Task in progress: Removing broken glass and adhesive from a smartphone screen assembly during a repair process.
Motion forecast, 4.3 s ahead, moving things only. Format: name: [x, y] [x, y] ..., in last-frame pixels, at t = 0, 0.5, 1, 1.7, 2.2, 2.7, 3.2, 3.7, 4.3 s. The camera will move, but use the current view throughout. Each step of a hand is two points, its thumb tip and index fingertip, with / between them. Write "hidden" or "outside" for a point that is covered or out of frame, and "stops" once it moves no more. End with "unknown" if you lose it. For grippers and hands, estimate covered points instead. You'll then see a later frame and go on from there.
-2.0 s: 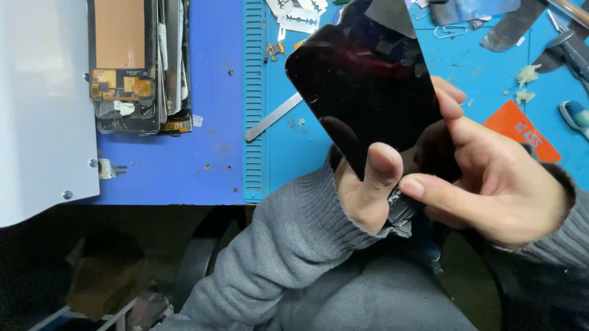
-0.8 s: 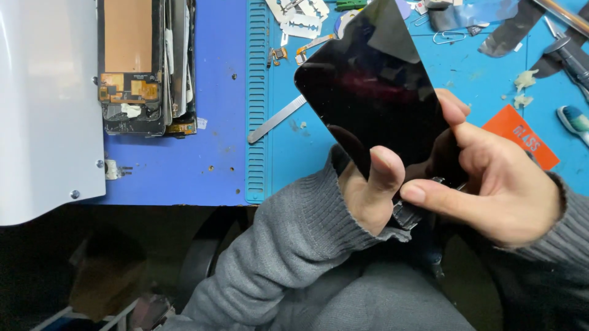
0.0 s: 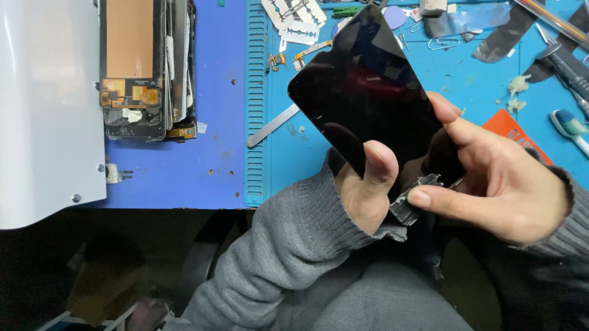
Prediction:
black smartphone screen panel: [374, 107] [345, 140] [345, 123] [354, 124] [373, 109] [372, 104] [372, 109] [376, 115] [375, 115]
left hand: [390, 151]/[429, 123] [424, 175]/[425, 93] [391, 163]/[404, 83] [435, 129]/[420, 78] [431, 104]/[422, 52] [436, 102]/[407, 47] [433, 109]/[418, 48] [429, 115]/[417, 55] [427, 118]/[414, 56]
right hand: [418, 197]/[403, 107] [401, 173]/[399, 113] [419, 177]/[386, 127] [420, 167]/[396, 107] [425, 141]/[451, 90] [451, 124]/[460, 61] [442, 131]/[455, 61] [445, 135]/[444, 75] [451, 133]/[453, 71]

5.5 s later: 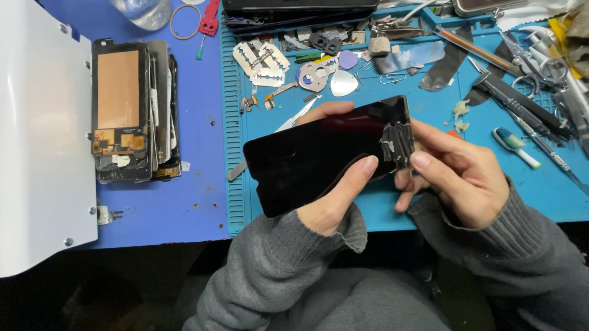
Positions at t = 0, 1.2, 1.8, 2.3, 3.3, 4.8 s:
left hand: [373, 160]/[351, 108] [368, 158]/[342, 109] [370, 160]/[347, 111] [372, 163]/[348, 113] [370, 160]/[346, 110] [364, 159]/[338, 109]
right hand: [415, 159]/[397, 115] [411, 161]/[397, 119] [409, 158]/[395, 122] [411, 149]/[396, 126] [402, 164]/[397, 127] [424, 150]/[399, 126]

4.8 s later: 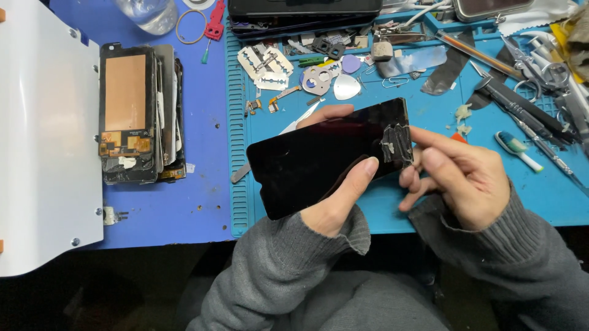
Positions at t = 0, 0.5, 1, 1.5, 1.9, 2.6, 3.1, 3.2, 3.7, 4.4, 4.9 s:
black smartphone screen panel: [330, 157] [330, 156] [334, 155] [334, 156] [332, 155] [333, 157] [333, 155] [335, 156] [337, 158] [329, 150] [321, 143]
left hand: [370, 161]/[344, 110] [372, 162]/[349, 112] [373, 160]/[351, 112] [374, 162]/[352, 111] [373, 160]/[352, 110] [373, 162]/[352, 113] [371, 161]/[350, 111] [374, 163]/[354, 113] [377, 164]/[358, 115] [369, 157]/[343, 107] [354, 148]/[328, 103]
right hand: [430, 153]/[404, 129] [418, 160]/[406, 124] [418, 164]/[406, 127] [415, 164]/[402, 128] [404, 172]/[403, 131] [408, 168]/[406, 134] [409, 171]/[410, 132] [407, 170]/[413, 133] [422, 156]/[435, 115] [447, 151]/[460, 138] [447, 163]/[419, 150]

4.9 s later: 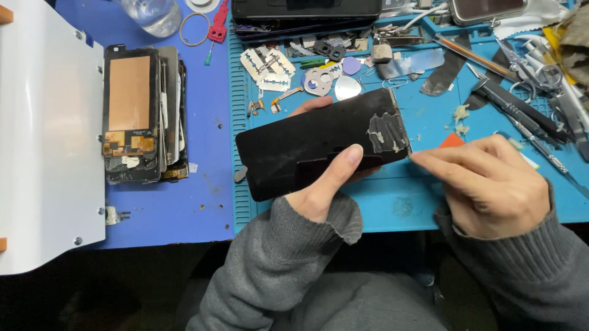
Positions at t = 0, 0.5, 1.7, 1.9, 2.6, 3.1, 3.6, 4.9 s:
black smartphone screen panel: [323, 144] [331, 151] [339, 161] [342, 166] [343, 166] [349, 170] [344, 167] [350, 173]
left hand: [356, 150]/[330, 105] [368, 158]/[342, 108] [370, 162]/[354, 114] [375, 167]/[359, 118] [377, 167]/[361, 115] [386, 174]/[375, 117] [378, 173]/[365, 116] [375, 172]/[372, 127]
right hand: [446, 166]/[419, 153] [434, 163]/[436, 129] [403, 164]/[409, 108] [399, 163]/[405, 110] [410, 158]/[408, 107] [411, 156]/[414, 108] [414, 148]/[412, 104] [393, 139]/[399, 147]

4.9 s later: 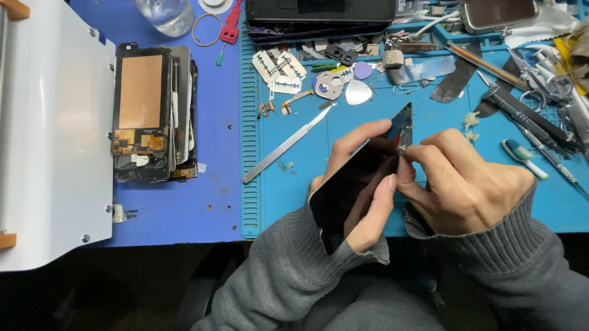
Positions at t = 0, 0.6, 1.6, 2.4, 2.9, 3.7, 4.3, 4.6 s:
black smartphone screen panel: [361, 177] [347, 167] [347, 158] [366, 124] [374, 121] [363, 124] [369, 125] [375, 120]
left hand: [387, 177]/[386, 131] [387, 168]/[368, 118] [383, 163]/[356, 113] [317, 121]/[390, 94] [341, 149]/[422, 104] [313, 143]/[421, 125] [322, 141]/[430, 119] [329, 145]/[435, 115]
right hand: [404, 143]/[410, 151] [416, 152]/[418, 159] [430, 167]/[447, 168] [420, 181]/[413, 170] [394, 175]/[388, 146] [387, 193]/[382, 134] [394, 195]/[377, 161] [395, 177]/[396, 173]

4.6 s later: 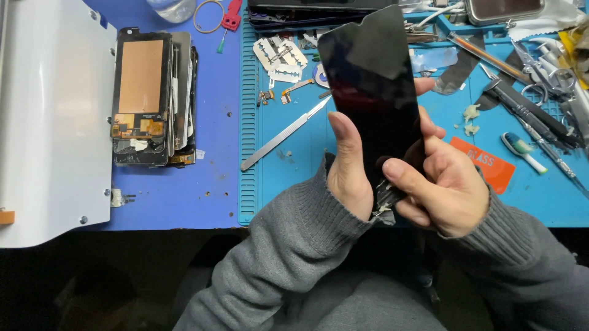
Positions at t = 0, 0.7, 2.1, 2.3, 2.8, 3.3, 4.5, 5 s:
black smartphone screen panel: [375, 103] [371, 106] [373, 113] [377, 112] [369, 109] [367, 107] [349, 111] [335, 120]
left hand: [332, 117]/[433, 94] [325, 114]/[428, 120] [322, 109]/[423, 95] [327, 104]/[430, 91] [318, 104]/[418, 89] [323, 109]/[416, 83] [363, 189]/[385, 85] [328, 172]/[369, 74]
right hand: [394, 162]/[395, 160] [393, 170]/[391, 162] [397, 182]/[382, 126] [399, 182]/[380, 121] [396, 173]/[382, 110] [414, 171]/[390, 111] [391, 163]/[389, 117] [396, 182]/[380, 129]

